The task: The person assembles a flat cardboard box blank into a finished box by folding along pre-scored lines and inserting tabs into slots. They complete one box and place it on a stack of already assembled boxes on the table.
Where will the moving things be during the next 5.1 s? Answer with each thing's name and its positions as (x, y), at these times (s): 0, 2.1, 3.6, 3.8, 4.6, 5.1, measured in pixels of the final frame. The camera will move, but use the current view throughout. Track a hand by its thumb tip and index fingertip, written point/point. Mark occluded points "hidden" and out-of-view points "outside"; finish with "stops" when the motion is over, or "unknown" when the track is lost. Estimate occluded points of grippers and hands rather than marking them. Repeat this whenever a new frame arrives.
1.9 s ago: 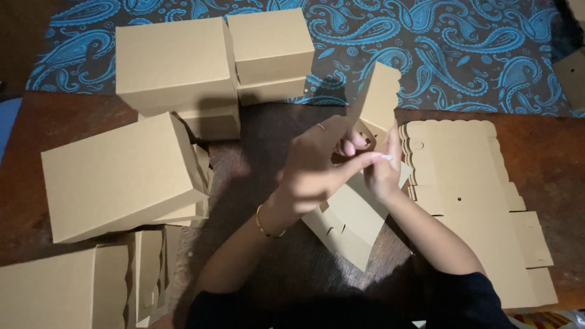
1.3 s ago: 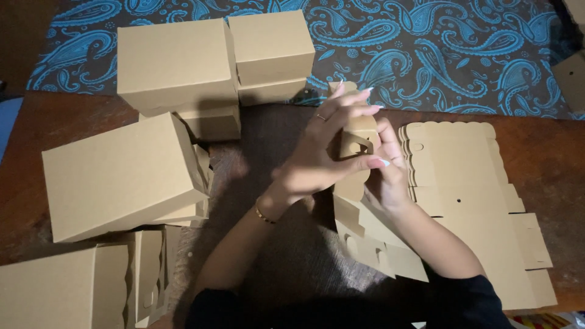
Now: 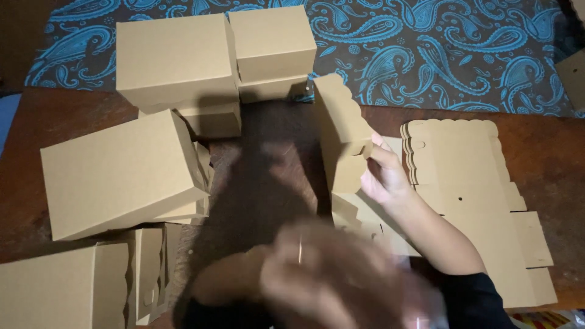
brown cardboard box blank with scalloped lid: (352, 178) (355, 138) (359, 172) (353, 168) (336, 134) (346, 129)
left hand: (336, 280)/(404, 268) (382, 234)/(380, 202) (368, 146)/(372, 108) (345, 129)/(346, 83) (296, 88)/(256, 48) (349, 108)/(336, 112)
right hand: (356, 146)/(350, 121) (413, 129)/(413, 137) (358, 141)/(368, 149) (371, 130)/(365, 126) (379, 109)/(384, 103) (397, 108)/(408, 116)

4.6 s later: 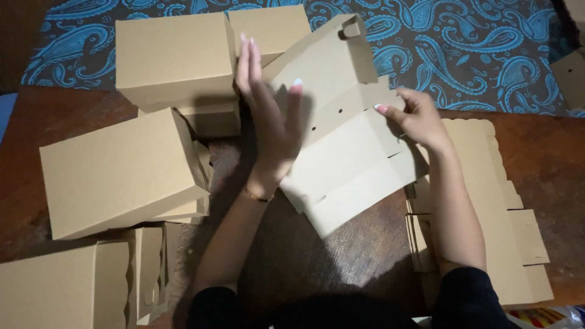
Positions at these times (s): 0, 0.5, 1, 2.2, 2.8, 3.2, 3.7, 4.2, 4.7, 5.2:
brown cardboard box blank with scalloped lid: (336, 133) (346, 127) (338, 162) (303, 129) (302, 122) (307, 117) stops
left hand: (298, 85)/(257, 45) (350, 106)/(337, 110) (339, 104)/(321, 98) (346, 133)/(332, 90) (343, 132)/(349, 93) (344, 136)/(352, 98) (345, 139)/(354, 97) (336, 131)/(336, 97) (338, 137)/(341, 101) (340, 142)/(344, 105)
right hand: (379, 107)/(383, 102) (397, 107)/(408, 114) (374, 146)/(355, 135) (357, 123)/(359, 130) (355, 120)/(358, 129) (358, 120)/(360, 129) (359, 120)/(359, 128) (351, 118)/(352, 120) (348, 121)/(359, 112) (349, 123)/(356, 116)

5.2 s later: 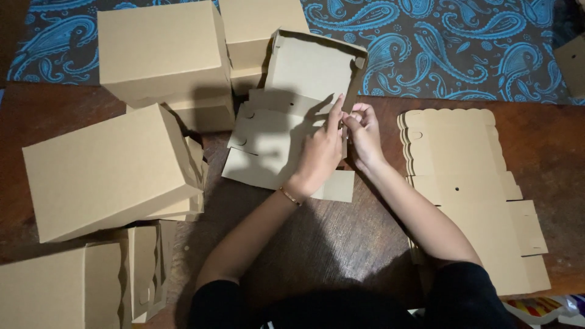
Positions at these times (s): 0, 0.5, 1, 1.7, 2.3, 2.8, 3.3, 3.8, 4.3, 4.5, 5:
brown cardboard box blank with scalloped lid: (300, 110) (301, 109) (308, 114) (349, 111) (356, 112) (384, 114) (380, 115) (377, 116) (372, 111) stops
left hand: (336, 135)/(340, 97) (339, 135)/(340, 101) (352, 137)/(340, 105) (333, 118)/(333, 100) (317, 120)/(315, 111) (319, 122)/(310, 111) (313, 110)/(311, 117) (324, 109)/(324, 111) (325, 107)/(326, 111) (327, 109)/(328, 112) (333, 117)/(332, 122)
right hand: (346, 115)/(353, 108) (352, 108)/(352, 102) (350, 109)/(353, 101) (377, 107)/(394, 80) (360, 94)/(363, 102) (355, 104)/(354, 112) (352, 104)/(351, 117) (347, 106)/(342, 120) (349, 102)/(340, 133) (351, 102)/(340, 134) (350, 106)/(344, 130)

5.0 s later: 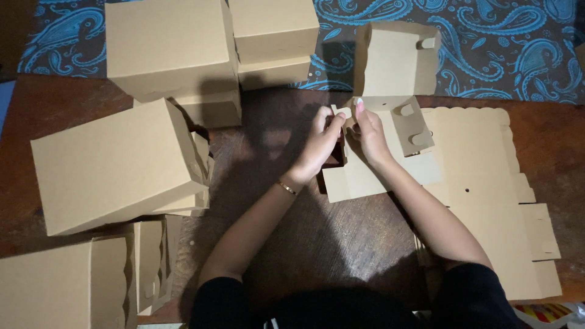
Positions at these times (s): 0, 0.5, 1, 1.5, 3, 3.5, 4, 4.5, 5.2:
brown cardboard box blank with scalloped lid: (386, 110) (386, 109) (382, 107) (371, 111) (349, 117) (340, 123) (352, 124) (353, 120) (341, 121)
left hand: (343, 115)/(341, 119) (341, 114)/(339, 123) (344, 112)/(340, 122) (345, 118)/(328, 125) (359, 153)/(347, 144) (382, 156)/(361, 171) (382, 172)/(374, 169) (358, 230)/(344, 210) (365, 169)/(349, 177)
right hand: (360, 104)/(353, 128) (358, 106)/(350, 132) (348, 112)/(345, 122) (340, 121)/(340, 124) (386, 168)/(410, 138) (367, 196)/(384, 155) (370, 197)/(368, 195) (377, 178)/(379, 190) (369, 181)/(364, 186)

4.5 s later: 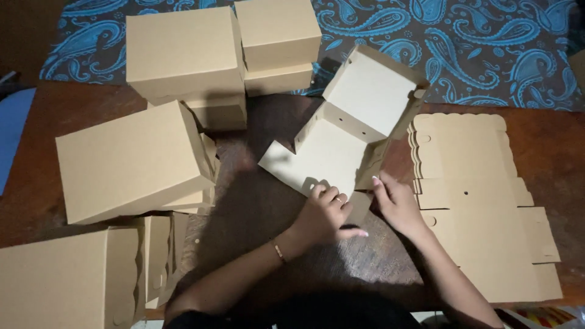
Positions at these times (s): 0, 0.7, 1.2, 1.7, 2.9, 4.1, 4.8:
brown cardboard box blank with scalloped lid: (352, 126) (340, 126) (347, 125) (355, 127) (361, 133) (363, 136) (353, 135)
left hand: (357, 232)/(343, 212) (364, 173)/(348, 181) (365, 179)/(363, 170) (364, 185)/(365, 170) (364, 191)/(369, 174) (359, 203)/(374, 179) (359, 201)/(365, 177)
right hand: (375, 182)/(378, 194) (367, 183)/(363, 188) (378, 183)/(371, 183) (385, 182)/(380, 181) (376, 190)/(369, 194) stops

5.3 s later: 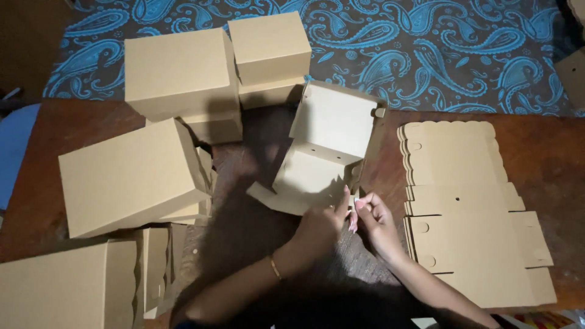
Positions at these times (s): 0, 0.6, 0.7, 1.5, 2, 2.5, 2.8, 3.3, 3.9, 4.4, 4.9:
brown cardboard box blank with scalloped lid: (325, 155) (308, 178) (313, 181) (318, 192) (321, 187) (317, 185) (317, 188) (333, 210) (334, 180) (339, 180) (344, 177)
left hand: (346, 218)/(348, 193) (334, 234)/(344, 222) (337, 243)/(346, 232) (318, 241)/(291, 252) (295, 218)/(281, 239) (289, 217)/(280, 236) (291, 221)/(282, 237) (294, 238)/(291, 249) (303, 226)/(291, 240) (301, 223)/(294, 242) (303, 225)/(302, 242)
right hand: (360, 203)/(358, 205) (349, 217)/(352, 212) (350, 220)/(354, 220) (320, 292)/(324, 256) (325, 266)/(329, 274) (321, 271)/(325, 275) (319, 260)/(318, 259) (312, 276)/(316, 227) (319, 245)/(325, 244) (317, 246)/(324, 245) (325, 245)/(327, 246)

